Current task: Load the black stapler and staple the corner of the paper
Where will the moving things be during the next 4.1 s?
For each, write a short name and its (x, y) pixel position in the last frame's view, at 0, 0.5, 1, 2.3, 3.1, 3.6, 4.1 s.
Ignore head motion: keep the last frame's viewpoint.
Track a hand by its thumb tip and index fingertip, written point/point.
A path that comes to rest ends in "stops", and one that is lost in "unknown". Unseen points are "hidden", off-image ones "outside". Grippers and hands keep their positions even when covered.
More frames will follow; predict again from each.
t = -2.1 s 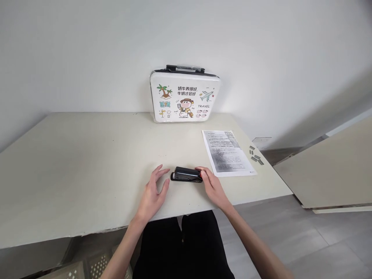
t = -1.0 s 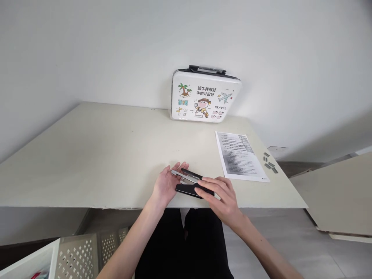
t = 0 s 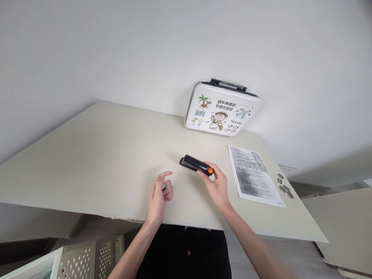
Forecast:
black stapler with orange button: (196, 165) (183, 136) (190, 133) stops
small gray staple strip: (164, 187) (154, 190) (186, 191) (295, 210) hidden hidden hidden
left hand: (168, 176)/(172, 175) (155, 177)/(160, 178) (183, 181)/(189, 177) (192, 185)/(188, 183) stops
right hand: (200, 170)/(203, 164) (185, 138)/(187, 134) (185, 198)/(182, 183) (291, 207)/(286, 205) stops

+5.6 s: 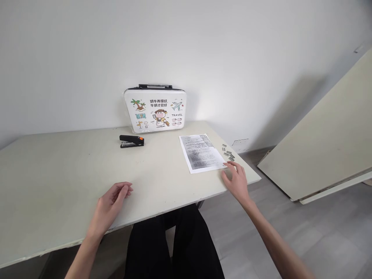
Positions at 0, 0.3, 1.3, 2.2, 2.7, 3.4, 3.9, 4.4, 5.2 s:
printed paper: (202, 153) (201, 151) (133, 191) (133, 189) (131, 186) (128, 186) stops
bunch of gray staple strips: (228, 153) (228, 153) (229, 154) (204, 144) (155, 141) (149, 147) stops
left hand: (129, 187)/(131, 187) (128, 186)/(131, 187) (124, 200)/(123, 180) (126, 203)/(127, 182) (125, 205)/(128, 185) (121, 199)/(124, 185) (120, 199)/(121, 187) (118, 198)/(121, 187) (102, 188)/(101, 183)
right hand: (224, 171)/(223, 164) (219, 173)/(214, 167) (227, 169)/(235, 158) (198, 144)/(199, 141) (150, 138)/(149, 143) (158, 133)/(150, 139) (162, 153)/(160, 152) (163, 162)/(158, 153) (196, 178)/(192, 173)

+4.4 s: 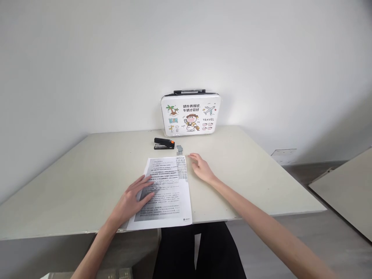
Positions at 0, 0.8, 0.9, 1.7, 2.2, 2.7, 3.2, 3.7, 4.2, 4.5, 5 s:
black stapler with orange button: (164, 143) (164, 143) (164, 143) (164, 143) (164, 143) (166, 141) (168, 135) (219, 177) (225, 184) stops
left hand: (153, 193)/(155, 183) (141, 181)/(140, 176) (139, 182)/(139, 177) (139, 185)/(140, 179) (141, 175)/(140, 170) (166, 141)/(165, 138) (162, 135)/(163, 132) (214, 176)/(215, 173) (219, 188)/(217, 176) (215, 190)/(211, 186) (201, 190)/(197, 186)
right hand: (193, 164)/(189, 154) (231, 188)/(225, 180) (232, 186)/(228, 178) (234, 185)/(229, 180) (233, 185)/(228, 181) (233, 184)/(228, 181) (233, 184)/(227, 181) (242, 176)/(232, 175) stops

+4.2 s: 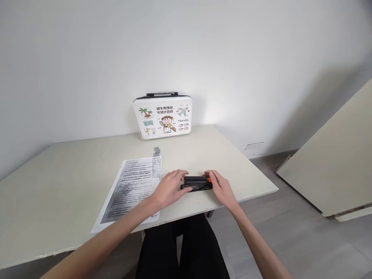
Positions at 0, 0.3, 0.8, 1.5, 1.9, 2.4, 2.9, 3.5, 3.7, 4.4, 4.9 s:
black stapler with orange button: (197, 183) (197, 183) (197, 184) (197, 183) (197, 184) (197, 184) (197, 183) (198, 184) (198, 184) (199, 190) (199, 191)
small gray staple strip: hidden hidden hidden (154, 154) (151, 153) (168, 173) (175, 186) (176, 188) hidden hidden hidden
left hand: (191, 188)/(189, 176) (188, 190)/(184, 187) (174, 192)/(171, 188) (155, 154)/(152, 156) (154, 152)/(150, 155) (172, 175)/(165, 178) (179, 188)/(176, 189) (182, 190)/(178, 188) (175, 193)/(173, 191) (187, 196)/(181, 193) (179, 196)/(176, 192)
right hand: (211, 173)/(204, 175) (209, 173)/(203, 174) (210, 174)/(204, 176) (210, 174)/(203, 175) (210, 174)/(203, 177) (210, 174)/(203, 177) (210, 174)/(204, 177) (211, 174)/(204, 177) (206, 178)/(202, 178) (201, 191)/(200, 186) (200, 192)/(200, 186)

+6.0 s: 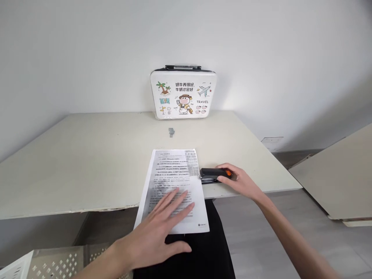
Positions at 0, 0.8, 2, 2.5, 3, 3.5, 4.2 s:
black stapler with orange button: (216, 175) (207, 177) (219, 175) (214, 176) (222, 167) (240, 169) (208, 171)
printed paper: (173, 188) (175, 190) (175, 191) (162, 187) (149, 182) (222, 154) (236, 153)
left hand: (187, 243)/(195, 203) (208, 193)/(206, 166) (209, 193)/(204, 164) unknown
right hand: (218, 176)/(216, 171) (197, 159)/(194, 166) (195, 166)/(191, 161) (220, 180)/(219, 173) (229, 171)/(227, 166) (250, 176)/(247, 170) (215, 175)/(214, 170)

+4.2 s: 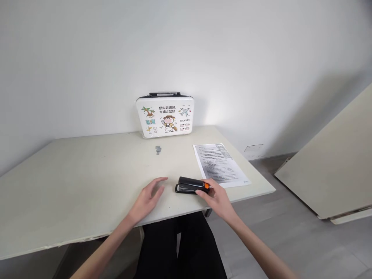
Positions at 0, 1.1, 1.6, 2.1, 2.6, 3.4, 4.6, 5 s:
black stapler with orange button: (192, 186) (173, 187) (174, 187) (167, 192) (172, 188) (153, 169) (137, 151) (137, 151)
small gray staple strip: hidden hidden hidden hidden (144, 189) hidden (160, 186) (228, 158)
left hand: (164, 187)/(168, 180) (147, 185)/(150, 181) (144, 185)/(147, 181) (150, 182)/(158, 178) (146, 180)/(150, 178) (136, 187)/(141, 181) (157, 175)/(165, 169) (160, 184)/(160, 183)
right hand: (198, 189)/(199, 185) (188, 181)/(181, 184) (181, 188)/(180, 184) (186, 195)/(173, 197) (191, 189)/(177, 188) (156, 173)/(160, 169) (160, 189)/(160, 186) (227, 160)/(228, 159)

